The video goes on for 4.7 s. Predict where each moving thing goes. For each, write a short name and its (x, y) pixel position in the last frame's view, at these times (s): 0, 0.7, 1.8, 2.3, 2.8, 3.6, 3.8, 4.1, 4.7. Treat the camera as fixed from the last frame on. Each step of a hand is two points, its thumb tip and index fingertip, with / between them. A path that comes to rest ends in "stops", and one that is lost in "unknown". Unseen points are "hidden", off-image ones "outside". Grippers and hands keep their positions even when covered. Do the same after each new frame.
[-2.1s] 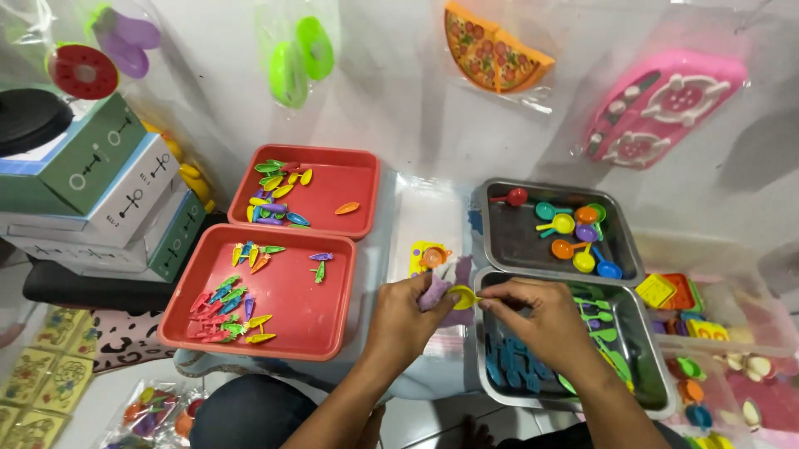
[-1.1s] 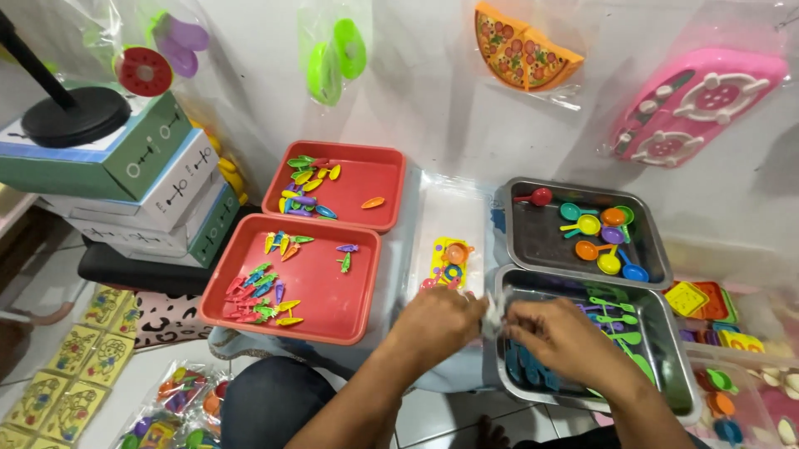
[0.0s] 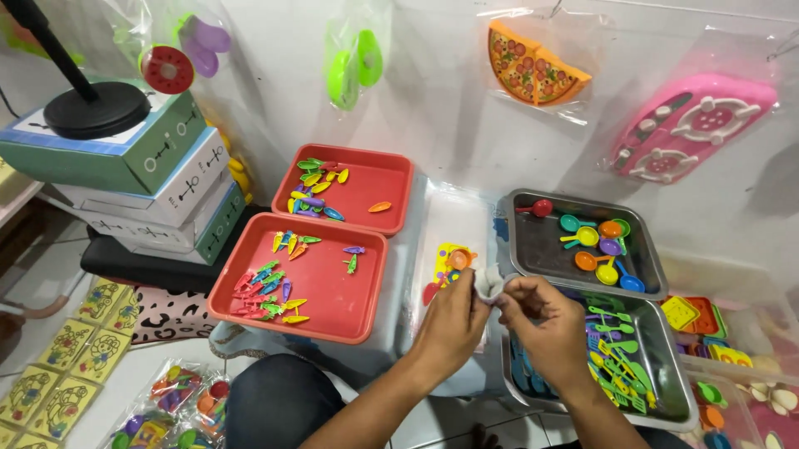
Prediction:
purple cloth: (488, 287) (497, 313) (391, 238) (259, 208) (212, 212) (212, 214) (218, 211) (328, 208) (502, 284)
yellow toy frying pan: hidden (519, 287) (520, 292) (477, 286) (477, 286) (477, 286) (477, 286) (477, 286) hidden
pair of small purple toy vegetables: hidden hidden hidden hidden hidden (345, 194) (346, 187) (373, 205) (505, 258)
left hand: (483, 298)/(475, 294) (494, 314)/(494, 313) (371, 218)/(383, 216) (249, 200)/(247, 196) (185, 198)/(197, 199) (184, 202)/(197, 201) (207, 199)/(224, 205) (317, 199)/(346, 209) (491, 290)/(501, 279)
right hand: (498, 306)/(501, 291) (519, 299)/(519, 276) (526, 285)/(529, 276) (484, 271)/(487, 258) (389, 221)/(378, 177) (350, 191)/(344, 180) (353, 188)/(349, 176) (383, 207)/(380, 189) (509, 276)/(517, 251)

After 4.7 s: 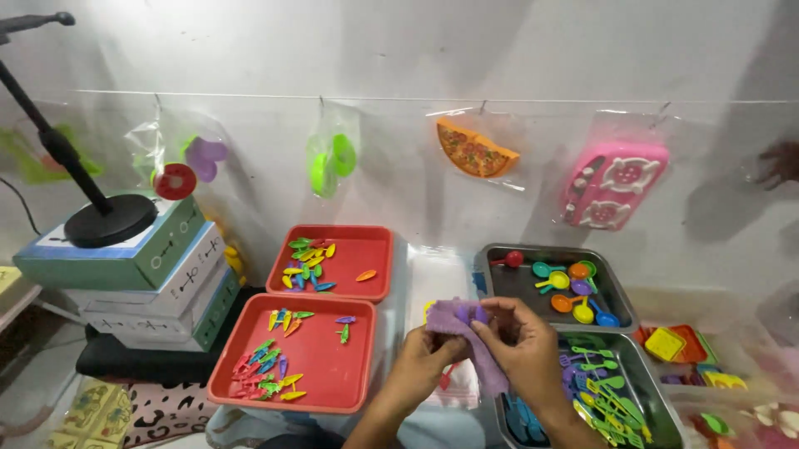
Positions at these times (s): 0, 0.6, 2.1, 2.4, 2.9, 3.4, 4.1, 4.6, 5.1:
purple cloth: (472, 337) (488, 370) (480, 353) (473, 347) (467, 350) (473, 346) (471, 350) (477, 357) (478, 378)
pair of small purple toy vegetables: (471, 313) hidden (494, 344) (493, 339) (476, 329) (479, 326) (484, 328) stops
left hand: (462, 344)/(471, 332) (483, 350)/(486, 351) (478, 351)/(474, 336) (467, 348)/(469, 332) (467, 344)/(466, 324) (469, 349)/(464, 337) (458, 345)/(466, 329) (470, 357)/(475, 340) (477, 355)/(483, 348)
right hand: (477, 329)/(480, 305) (502, 360)/(495, 343) (493, 361)/(486, 349) (492, 357)/(486, 341) (482, 359)/(483, 311) (489, 345)/(491, 320) (500, 334)/(489, 314) (493, 344)/(488, 330) (492, 351)/(481, 342)

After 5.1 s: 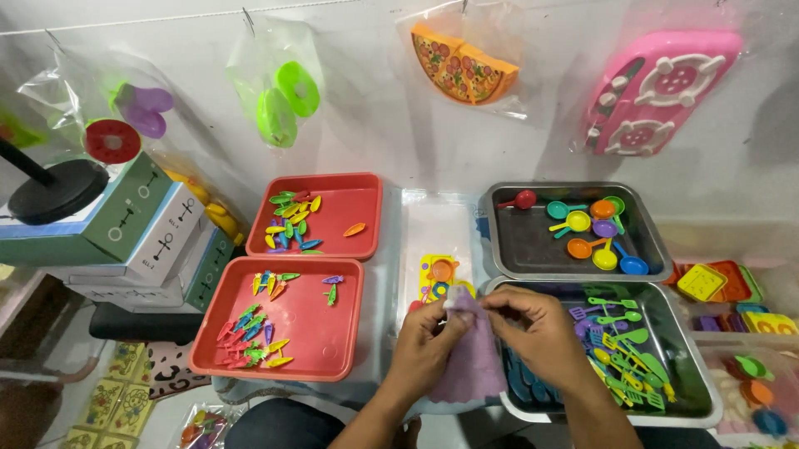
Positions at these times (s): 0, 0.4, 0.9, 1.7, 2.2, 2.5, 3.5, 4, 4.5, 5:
purple cloth: (469, 349) (468, 343) (476, 331) (462, 308) (464, 322) (464, 320) (362, 259) (236, 249) (135, 279) (153, 263)
pair of small purple toy vegetables: (479, 298) (481, 301) (483, 303) (483, 285) (471, 289) (473, 287) (531, 256) (431, 327) (413, 321) (393, 314)
left hand: (468, 324)/(476, 315) (460, 318)/(468, 311) (464, 321)/(476, 305) (419, 288)/(467, 282) (458, 312)/(462, 294) (460, 314)/(458, 289) (299, 250)/(354, 234) (221, 252)/(227, 246) (113, 278)/(124, 278) (132, 268)/(143, 265)
right hand: (486, 317)/(474, 307) (485, 327)/(465, 308) (485, 323)/(468, 297) (493, 299)/(488, 282) (487, 308)/(481, 293) (485, 318)/(481, 299) (536, 276)/(537, 262) (453, 329)/(442, 306) (339, 311)/(333, 297) (279, 343)/(265, 333)

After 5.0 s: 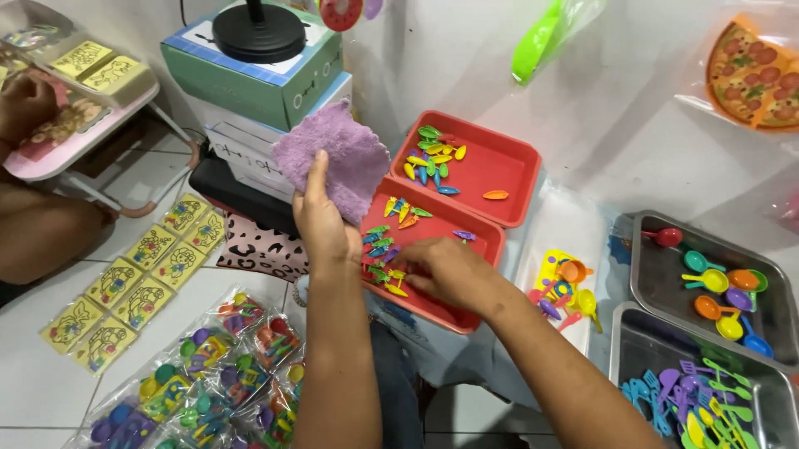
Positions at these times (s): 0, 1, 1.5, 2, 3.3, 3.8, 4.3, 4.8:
purple cloth: (335, 156) (625, 304) (640, 331) (658, 339) (639, 356) (632, 357) (642, 358) (634, 345)
pair of small yellow toy carrots: (396, 282) (641, 305) (654, 320) (671, 324) hidden hidden (681, 324) (669, 313)
left hand: (321, 154)/(320, 153) (633, 312)/(634, 307) (649, 331)/(644, 314) (632, 343)/(631, 311) (641, 346)/(642, 339) (648, 344)/(636, 338) (640, 342)/(640, 328) (632, 328)/(640, 315)
right hand: (411, 285)/(400, 269) (646, 333)/(668, 298) (657, 338)/(667, 318) (663, 343)/(687, 319) (655, 348)/(653, 333) (659, 346)/(653, 328) (683, 333)/(689, 321) (663, 335)/(676, 324)

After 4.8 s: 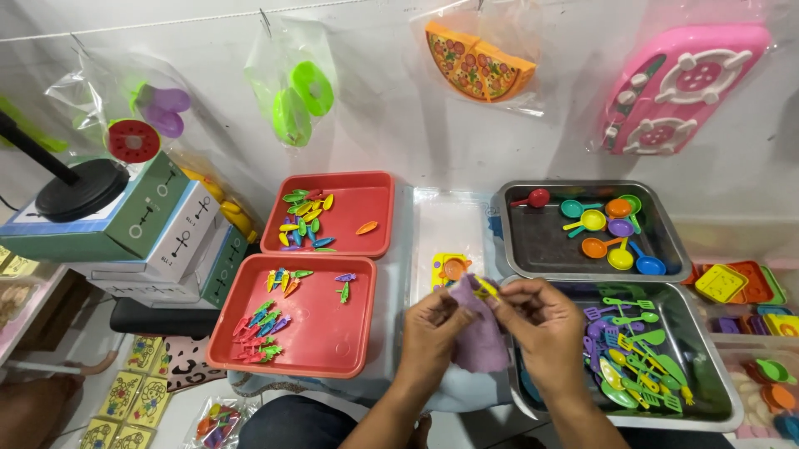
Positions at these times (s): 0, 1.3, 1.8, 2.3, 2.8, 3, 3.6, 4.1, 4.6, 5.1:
purple cloth: (477, 327) (386, 276) (380, 263) (460, 298) (485, 320) (491, 238) (505, 185) stops
pair of small purple toy vegetables: hidden (437, 319) (437, 319) (437, 319) (437, 319) (437, 319) (429, 292) (422, 271) (405, 272) (405, 272)
pair of small yellow toy carrots: (486, 288) (512, 271) (451, 288) (434, 297) (414, 307) (405, 312) hidden hidden hidden hidden
yellow toy stove: (448, 271) (448, 271) (448, 271) (448, 271) (448, 271) (448, 271) (448, 271) (428, 247) (423, 263) (423, 263)
small orange toy pot: (454, 268) (454, 268) (454, 268) (454, 268) (454, 268) (454, 268) (454, 268) (438, 240) (431, 252) (431, 252)
bunch of red toy utensils: hidden (440, 325) (440, 325) (440, 325) (440, 325) (440, 325) (442, 309) (421, 267) (430, 266) (430, 266)
left hand: (469, 312)/(473, 297) (338, 267)/(372, 249) (341, 265)/(354, 261) (427, 311)/(431, 296) (414, 318)/(400, 271) (397, 296)/(387, 267) (415, 301)/(418, 291) (416, 305)/(419, 298) (402, 300)/(414, 287) (419, 309)/(438, 294)
right hand: (496, 307)/(502, 293) (511, 291)/(528, 261) (466, 286)/(459, 278) (458, 310)/(458, 286) (469, 302)/(470, 294) (484, 232)/(487, 217) (453, 331)/(437, 297) (442, 276)/(439, 261) (453, 333)/(455, 326) (449, 301)/(450, 303)

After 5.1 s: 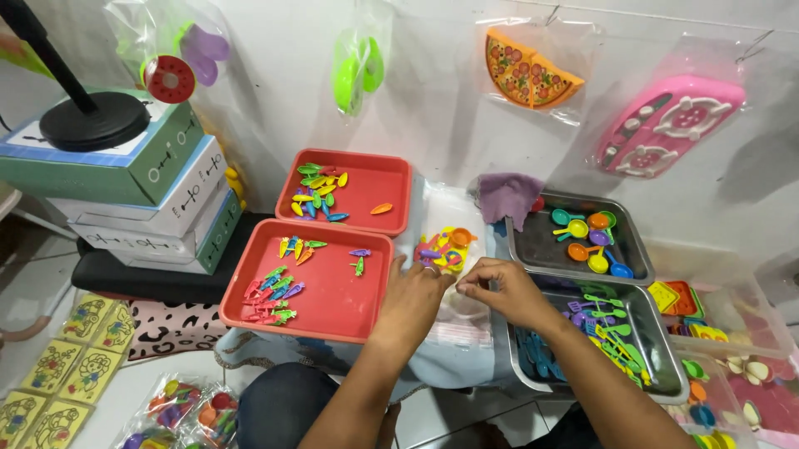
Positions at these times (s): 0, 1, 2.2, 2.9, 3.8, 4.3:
yellow toy stove: (448, 249) (448, 249) (453, 252) (449, 226) (514, 263) (547, 220)
clear plastic bag: (458, 297) (458, 345) (413, 273) (409, 270) (450, 331) (393, 293)
left hand: (429, 294)/(449, 282) (423, 320)/(433, 310) (393, 234)/(400, 227) (389, 237)/(396, 231) (438, 267)/(434, 260) (384, 210)/(381, 226)
right hand: (463, 288)/(462, 290) (507, 234)/(446, 250) (465, 256)/(449, 235) (475, 227)/(447, 204) (526, 299)/(536, 237) (575, 246)/(567, 228)

